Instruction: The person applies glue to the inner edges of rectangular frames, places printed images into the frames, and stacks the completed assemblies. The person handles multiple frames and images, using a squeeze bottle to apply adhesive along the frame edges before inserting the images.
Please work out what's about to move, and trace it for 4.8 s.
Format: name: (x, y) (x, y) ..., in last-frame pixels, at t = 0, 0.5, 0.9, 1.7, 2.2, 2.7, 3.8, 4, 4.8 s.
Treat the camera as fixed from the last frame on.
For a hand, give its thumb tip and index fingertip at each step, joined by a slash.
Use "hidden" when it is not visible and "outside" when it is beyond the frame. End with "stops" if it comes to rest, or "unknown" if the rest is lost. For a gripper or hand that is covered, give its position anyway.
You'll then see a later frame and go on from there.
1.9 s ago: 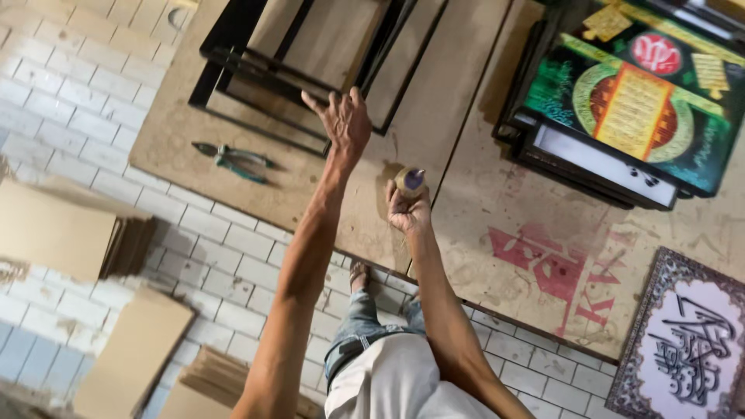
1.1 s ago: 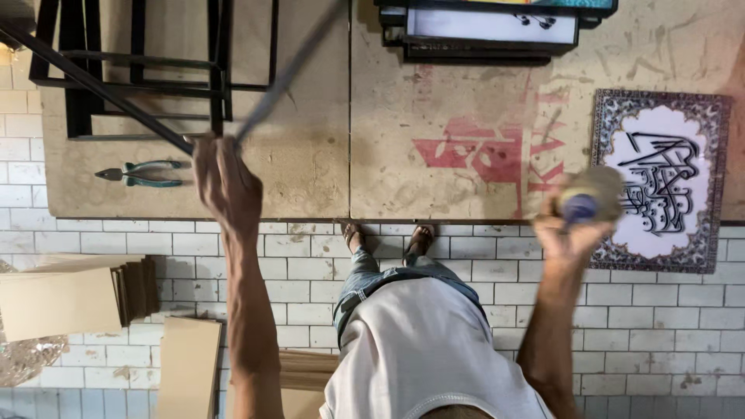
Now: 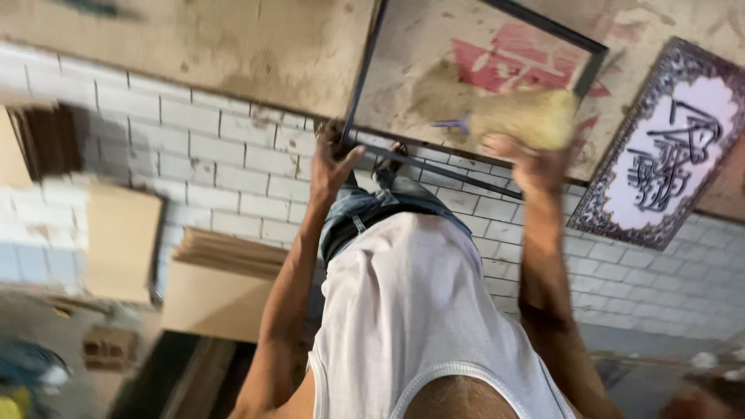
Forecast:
glue squeeze bottle with blue nozzle: (518, 119) (428, 112) (422, 126) (469, 6) (462, 4) (631, 66) (528, 124) (538, 98) (532, 185)
black rectangular frame: (468, 91) (470, 82) (470, 85) (465, 77) (468, 72) (464, 87) (458, 74) (459, 77) (454, 98)
left hand: (363, 147)/(348, 133) (374, 149)/(366, 138) (376, 156)/(363, 144) (376, 156)/(368, 146) (374, 153)/(370, 136) (358, 151)/(355, 138) (347, 154)/(338, 143) (347, 154)/(340, 144) (354, 160)/(347, 144)
right hand: (494, 142)/(526, 94) (403, 137)/(418, 90) (401, 147)/(418, 103) (449, 13)/outside (436, 6)/outside (610, 56)/(659, 45) (527, 124)/(544, 102) (527, 114)/(545, 91) (515, 192)/(532, 165)

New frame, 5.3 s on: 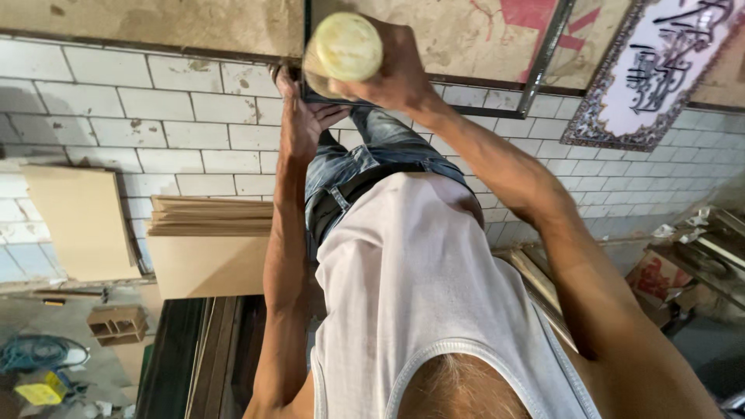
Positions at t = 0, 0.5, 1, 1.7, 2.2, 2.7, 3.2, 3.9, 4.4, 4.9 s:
glue squeeze bottle with blue nozzle: (343, 52) (557, 91) outside outside outside stops
black rectangular frame: (431, 23) (428, 0) outside outside stops
calligraphy print with ornate border: (663, 52) (663, 52) (663, 52) (663, 52) (684, 50) (662, 42) (660, 40) (659, 39) (661, 46) (618, 98)
left hand: (281, 86)/(309, 75) (264, 80)/(305, 61) (259, 61)/(298, 55) (191, 90)/(210, 87) (480, 115)/(490, 104) (517, 130)/(528, 133) (528, 137)/(547, 132) (512, 129)/(527, 129) (510, 134)/(518, 137) (544, 111)/(565, 100)
right hand: (331, 86)/(331, 37) (538, 99)/(548, 75) outside outside (599, 118)/(618, 109) (625, 153)/(644, 142) (624, 149)/(631, 143) (638, 140)/(636, 139) (651, 147)/(648, 146) (564, 173)/(558, 171)

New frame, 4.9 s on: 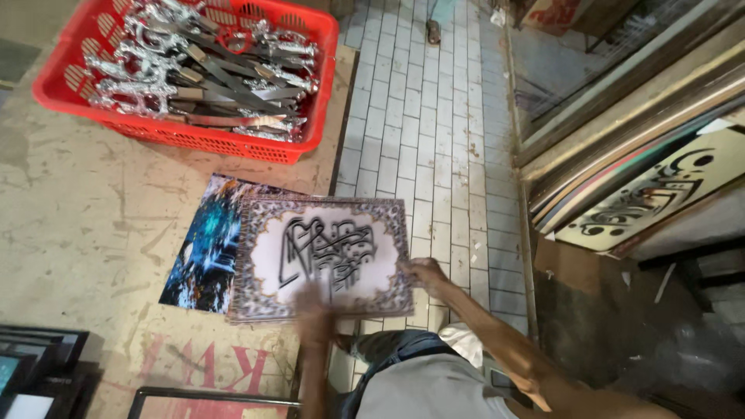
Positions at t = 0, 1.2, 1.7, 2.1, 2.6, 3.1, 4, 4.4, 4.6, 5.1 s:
black rectangular frame: (215, 413) (215, 413) (215, 413) (215, 413) outside outside outside outside outside outside
calligraphy print with ornate border: (322, 258) outside outside outside outside outside outside stops
blue and orange night scene print: hidden hidden hidden hidden hidden hidden hidden (435, 207) (328, 252) (266, 277)
left hand: (337, 302)/(326, 288) outside outside outside outside outside outside outside outside outside
right hand: (399, 264)/(397, 265) (311, 331)/(293, 310) (269, 386)/(255, 364) (270, 382)/(253, 361) (273, 375)/(255, 363) (335, 305)/(327, 297) unknown

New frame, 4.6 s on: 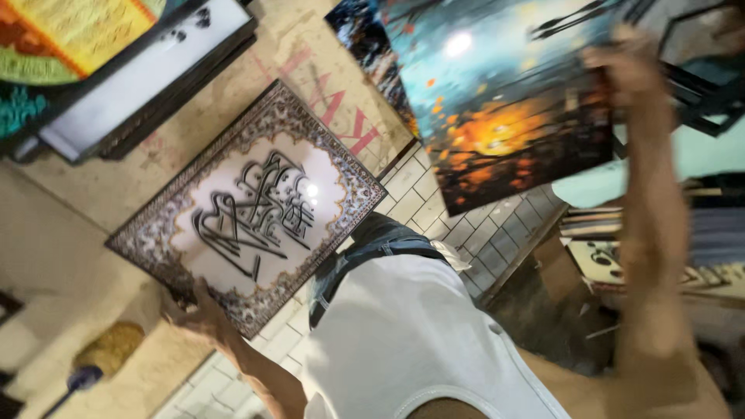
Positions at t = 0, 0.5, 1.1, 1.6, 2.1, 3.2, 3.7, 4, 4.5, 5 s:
black rectangular frame: (250, 209) (248, 215) (254, 207) (260, 205) (249, 211) (272, 206) (173, 43) outside outside outside
calligraphy print with ornate border: (250, 209) (248, 213) (252, 207) (256, 207) (244, 213) (269, 209) (169, 44) outside outside outside
blue and orange night scene print: (506, 81) (426, 70) (414, 69) stops
left hand: (201, 285)/(165, 289) (195, 287)/(157, 293) (247, 317)/(231, 328) (263, 320)/(253, 322) (200, 273)/(138, 263) (202, 264)/(189, 270) (232, 222)/(202, 204) (218, 124)/(183, 121) (195, 89)/(160, 94) (174, 70)/(153, 74)
right hand: (586, 59)/(590, 42) (469, 40)/(467, 22) (384, 197)/(386, 181) (383, 191)/(382, 191) (349, 180)/(343, 133) (358, 172)/(370, 149) outside unknown

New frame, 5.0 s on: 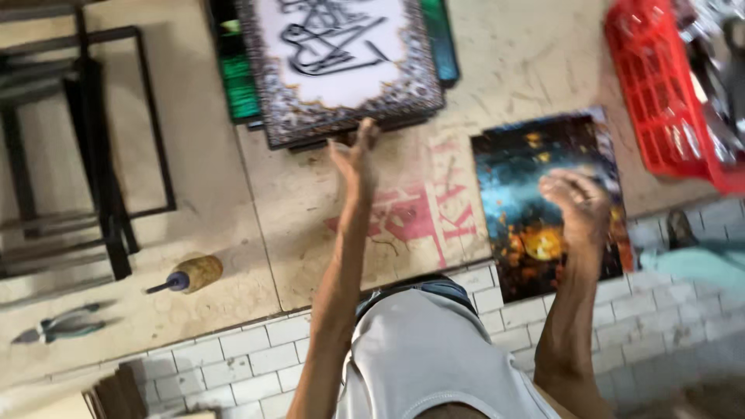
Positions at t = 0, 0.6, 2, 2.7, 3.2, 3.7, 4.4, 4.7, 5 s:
glue squeeze bottle with blue nozzle: (193, 275) (193, 275) (193, 275) (193, 275) (247, 255) (357, 276) (627, 380) (668, 417) (580, 322)
black rectangular frame: (29, 122) (29, 122) (29, 122) (29, 122) (19, 204) (12, 189) (348, 203) (388, 241) (364, 226)
left hand: (367, 121)/(351, 116) (359, 114)/(350, 113) (336, 274)/(332, 269) (135, 227)/(111, 205) (115, 208)/(98, 203) (91, 187)/(94, 171) (238, 328)/(240, 321) (295, 318)/(301, 312) (286, 284)/(296, 275)
right hand: (551, 187)/(555, 174) (542, 262)/(545, 250) (417, 255)/(409, 239) (225, 241)/(203, 281) (273, 222)/(259, 229) (386, 244)/(350, 254) (617, 388)/(600, 340) (679, 413)/(668, 365) (612, 338)/(586, 293)

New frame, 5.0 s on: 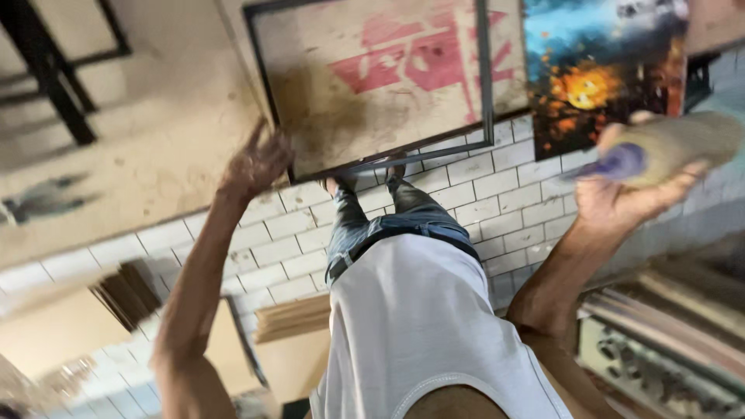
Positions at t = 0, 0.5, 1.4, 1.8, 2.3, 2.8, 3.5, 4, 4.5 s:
glue squeeze bottle with blue nozzle: (663, 151) outside (319, 135) (316, 134) (293, 36) outside outside (477, 161) hidden
black rectangular frame: (372, 76) (365, 79) (353, 79) (354, 76) (345, 75) (351, 69) (362, 78) (357, 75) (360, 84)
left hand: (281, 161)/(291, 150) (308, 187)/(288, 176) (325, 168)/(314, 167) (337, 164)/(332, 166) (335, 168)/(332, 168) (334, 170)/(328, 170) (316, 185)/(304, 180) (313, 188)/(301, 182) (311, 190)/(299, 182)
right hand: (695, 169)/(665, 123) (595, 50)/(578, 39) (337, 145)/(326, 102) (333, 140)/(322, 105) (308, 46)/(304, 16) (271, 8)/outside outside (472, 162)/(469, 141) unknown

